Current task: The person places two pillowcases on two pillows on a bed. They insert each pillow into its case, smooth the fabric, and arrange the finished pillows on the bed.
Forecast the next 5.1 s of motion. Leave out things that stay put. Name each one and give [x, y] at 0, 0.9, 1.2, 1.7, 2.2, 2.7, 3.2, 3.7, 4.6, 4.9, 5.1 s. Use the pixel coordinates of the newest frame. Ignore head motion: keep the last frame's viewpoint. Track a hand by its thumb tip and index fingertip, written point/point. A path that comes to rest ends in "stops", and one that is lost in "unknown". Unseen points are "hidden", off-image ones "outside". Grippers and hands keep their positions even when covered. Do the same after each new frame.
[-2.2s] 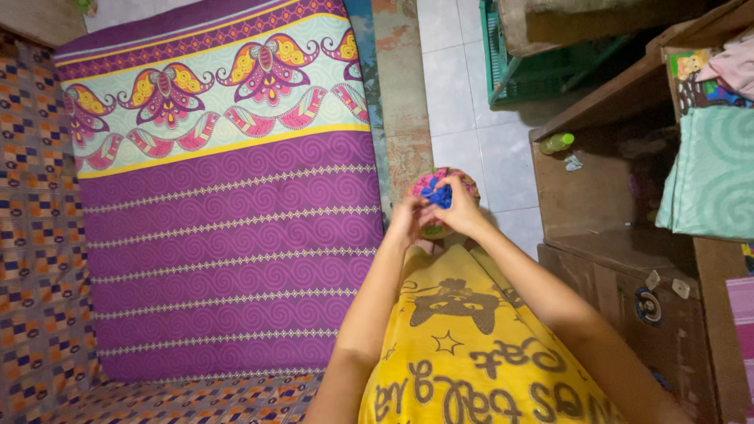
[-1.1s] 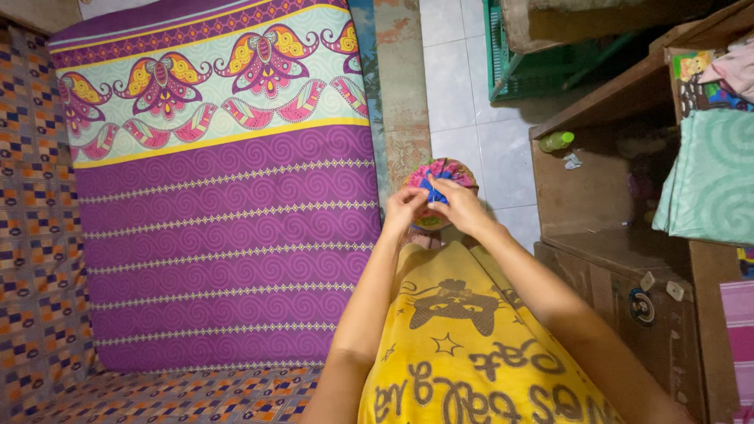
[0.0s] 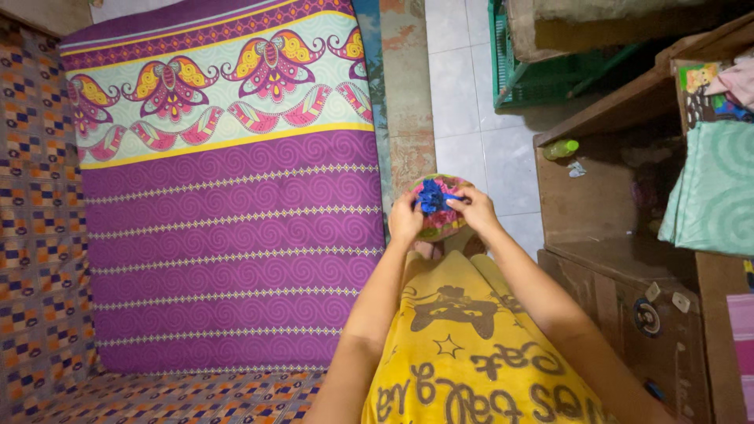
blue and pink floral bolster pillow: [439, 206] [440, 208] [436, 207] [432, 210] [430, 207] [430, 214] [426, 225] [378, 204] [288, 199] [261, 264] [242, 311]
left hand: [419, 202]/[416, 195] [426, 201]/[421, 194] [425, 200]/[427, 194] [426, 215]/[422, 189] [426, 213]/[425, 200] [413, 212]/[407, 188] [421, 241]/[402, 206] [363, 219]/[351, 206] [197, 297]/[156, 292] [197, 273]/[178, 259] [233, 308]/[217, 302]
right hand: [449, 201]/[455, 198] [428, 208]/[434, 203] [428, 216]/[430, 211] [436, 205]/[438, 203] [429, 210]/[429, 208] [430, 222]/[435, 189] [427, 220]/[427, 207] [447, 197]/[461, 210] [282, 273]/[296, 271] [315, 282]/[322, 276] [303, 253]/[293, 223]

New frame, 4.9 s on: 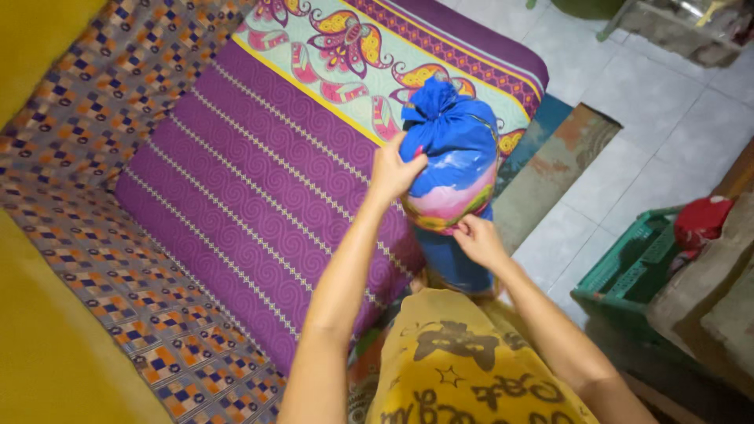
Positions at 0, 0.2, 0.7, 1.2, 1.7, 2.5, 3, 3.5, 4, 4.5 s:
blue and pink floral bolster pillow: [450, 183] [431, 205] [372, 176] [400, 152] [378, 131] [421, 192] stops
left hand: [425, 150]/[414, 128] [424, 197]/[414, 183] [321, 188]/[314, 168] [354, 139]/[346, 127] [333, 160]/[320, 155] [416, 177]/[417, 168] [576, 319]/[587, 307] [590, 388]/[599, 384] [631, 404]/[637, 402] outside
right hand: [458, 230]/[467, 230] [484, 202]/[497, 172] [380, 197]/[392, 173] [411, 126]/[416, 121] [356, 134]/[347, 119] [418, 177]/[416, 168] [588, 329]/[591, 321] outside outside outside

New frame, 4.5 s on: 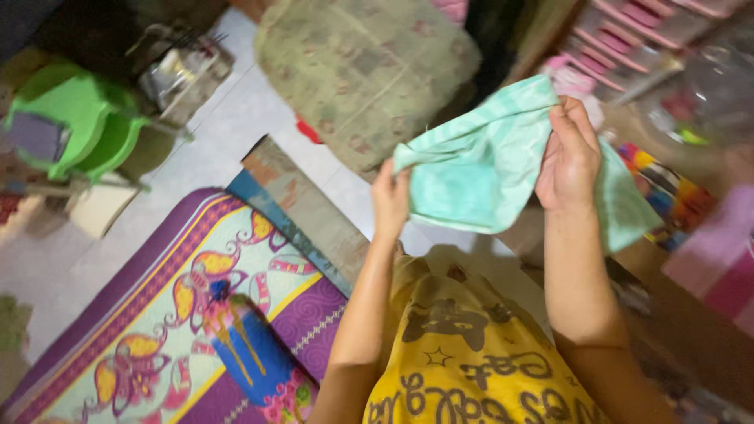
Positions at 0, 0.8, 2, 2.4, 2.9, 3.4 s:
mint green swirl pillowcase: [477, 159] [381, 38] [346, 133] [308, 110] [287, 117] [256, 236]
olive green patterned pillow: [359, 71] [359, 71] [359, 71] [409, 26] [396, 33] [278, 193]
left hand: [408, 168]/[408, 156] [376, 131]/[359, 126] [354, 140]/[355, 134] [345, 147]/[336, 135] [336, 155]/[333, 154] [316, 243]/[312, 239]
right hand: [556, 110]/[549, 104] [469, 57]/[470, 42] [393, 110]/[380, 104] outside outside [308, 176]/[312, 159]

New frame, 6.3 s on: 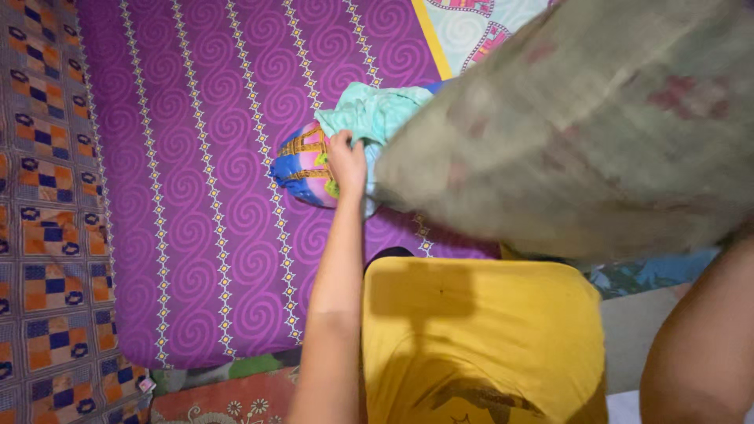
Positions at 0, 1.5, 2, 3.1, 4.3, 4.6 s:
mint green swirl pillowcase: [371, 118] [425, 102] [425, 93] [424, 93] [443, 102] [430, 113]
olive green patterned pillow: [577, 141] [521, 172] [522, 157] [479, 176] [493, 179] [502, 187]
left hand: [360, 139]/[353, 132] [379, 186]/[379, 174] [409, 178]/[407, 162] [397, 177]/[395, 167] [388, 186]/[378, 177] [390, 197]/[367, 186]
right hand: [712, 154]/[722, 117] [399, 228]/[406, 171] [432, 88]/[493, 48] [502, 114]/[499, 98] [549, 91]/[546, 76] [531, 110]/[529, 92]

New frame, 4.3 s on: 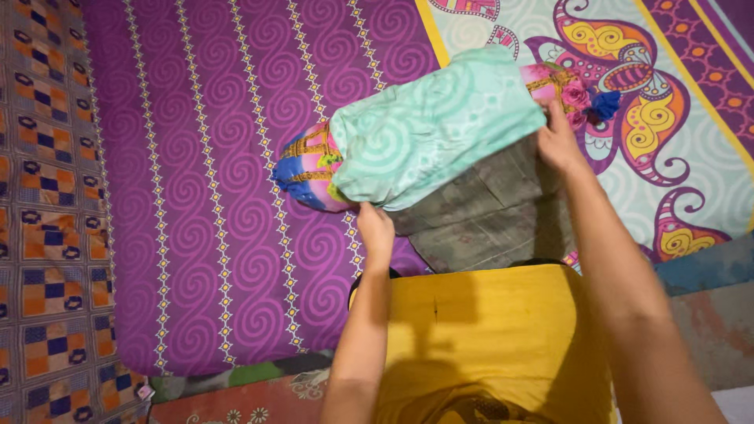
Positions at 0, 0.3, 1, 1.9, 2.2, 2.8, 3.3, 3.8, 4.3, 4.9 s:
mint green swirl pillowcase: [434, 130] [421, 140] [459, 126] [431, 139] [411, 131] [484, 90] [493, 94] [465, 97] [467, 110] [464, 104]
olive green patterned pillow: [483, 206] [492, 213] [522, 205] [498, 218] [494, 210] [512, 203] [508, 193] [458, 199] [442, 211] [455, 212]
left hand: [380, 210]/[370, 202] [382, 221]/[359, 209] [406, 208]/[400, 196] [427, 212]/[411, 216] [505, 129]/[502, 107] [468, 190]/[459, 176] [422, 197]/[409, 186] [384, 177]/[366, 172] [502, 207]/[495, 184] [376, 163]/[360, 167]
right hand: [536, 122]/[533, 107] [519, 139]/[517, 121] [466, 202]/[477, 198] [544, 127]/[559, 122] [495, 173]/[503, 155] [552, 127]/[568, 122] [560, 130]/[600, 122] [547, 149]/[575, 129] [529, 202]/[524, 197] [525, 177]/[522, 178]

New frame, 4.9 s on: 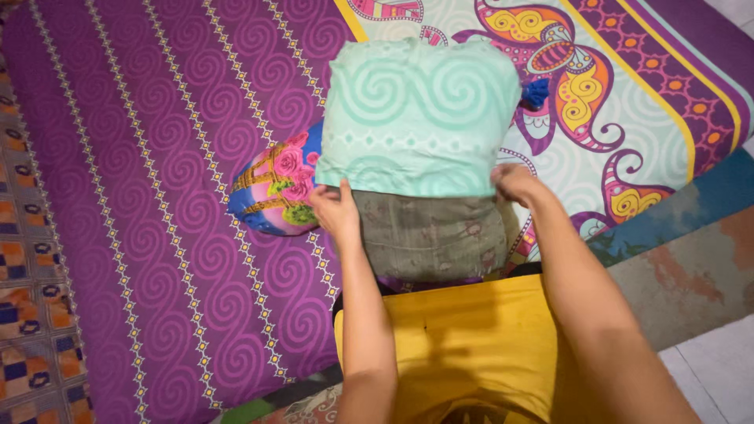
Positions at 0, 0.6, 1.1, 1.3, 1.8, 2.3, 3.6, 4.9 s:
mint green swirl pillowcase: [418, 120] [419, 132] [420, 136] [432, 133] [390, 113] [386, 126] [407, 151] [417, 128]
olive green patterned pillow: [426, 224] [426, 235] [427, 236] [439, 237] [429, 212] [423, 229] [444, 247] [472, 221]
left hand: [341, 187]/[326, 193] [335, 207]/[327, 192] [340, 204]/[322, 194] [380, 201]/[361, 187] [390, 187]/[360, 163] [397, 202]/[388, 190] [380, 230]/[365, 207] [392, 202]/[391, 185]
right hand: [489, 181]/[486, 182] [505, 166]/[514, 149] [508, 165]/[522, 142] [485, 175]/[514, 136] [477, 149]/[482, 122] [482, 156]/[474, 140] [495, 198]/[489, 167] [391, 237]/[423, 173]

